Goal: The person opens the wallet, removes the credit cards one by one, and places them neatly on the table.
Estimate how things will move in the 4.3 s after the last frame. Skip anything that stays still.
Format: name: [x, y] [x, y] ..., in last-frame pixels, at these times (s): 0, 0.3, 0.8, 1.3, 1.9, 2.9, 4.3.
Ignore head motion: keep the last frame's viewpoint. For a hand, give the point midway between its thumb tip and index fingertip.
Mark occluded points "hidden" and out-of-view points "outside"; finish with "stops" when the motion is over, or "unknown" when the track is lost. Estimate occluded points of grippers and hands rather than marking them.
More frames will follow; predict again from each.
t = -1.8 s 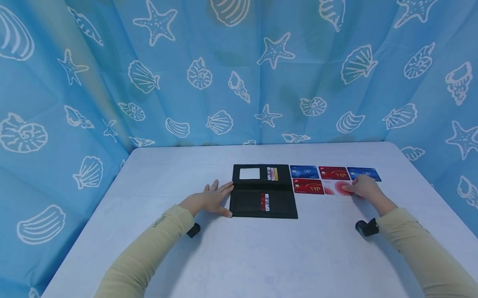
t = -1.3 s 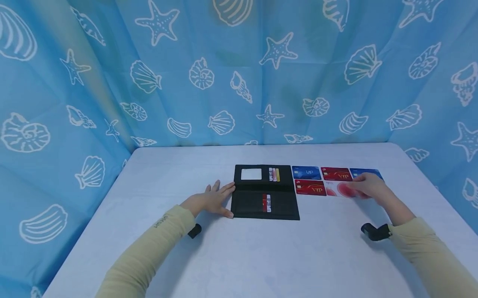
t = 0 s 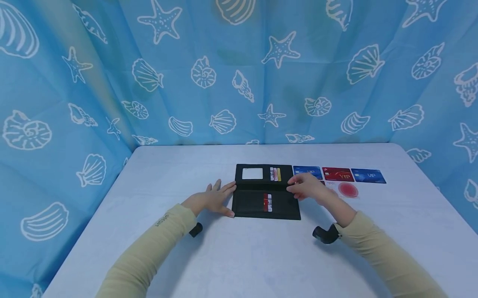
right hand: [290, 184] [282, 188] [274, 194] [272, 196] [271, 195] [271, 197] [275, 195]

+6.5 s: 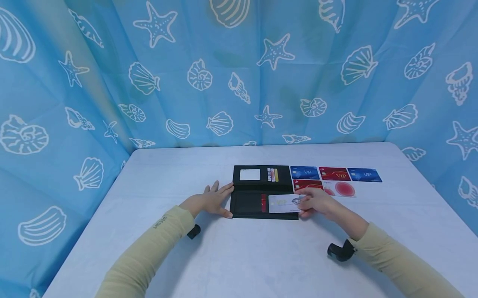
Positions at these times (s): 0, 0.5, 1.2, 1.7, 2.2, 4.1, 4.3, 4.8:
white card with a diamond picture: [285, 204] [292, 203] [311, 200] [324, 197] [340, 194] [375, 188] stops
right hand: [297, 196] [304, 196] [322, 194] [336, 190] [353, 188] [391, 181] unknown

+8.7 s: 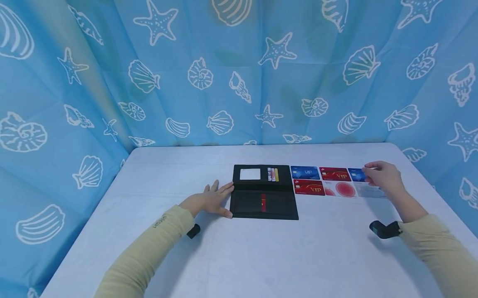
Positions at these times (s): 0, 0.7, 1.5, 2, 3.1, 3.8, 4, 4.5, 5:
right hand: [363, 166] [330, 169] [296, 179] [281, 186] [266, 196] [266, 198] [266, 197] [266, 197] [271, 195]

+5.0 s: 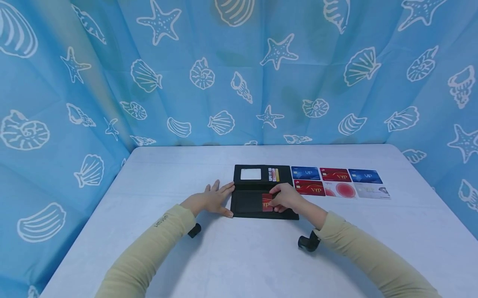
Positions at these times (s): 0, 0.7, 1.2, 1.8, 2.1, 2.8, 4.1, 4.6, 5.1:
red VIP card: [268, 203] [273, 203] [277, 203] [284, 204] [291, 204] [309, 205] [314, 205] stops
right hand: [271, 195] [280, 195] [288, 196] [297, 195] [304, 196] [321, 199] [328, 203] stops

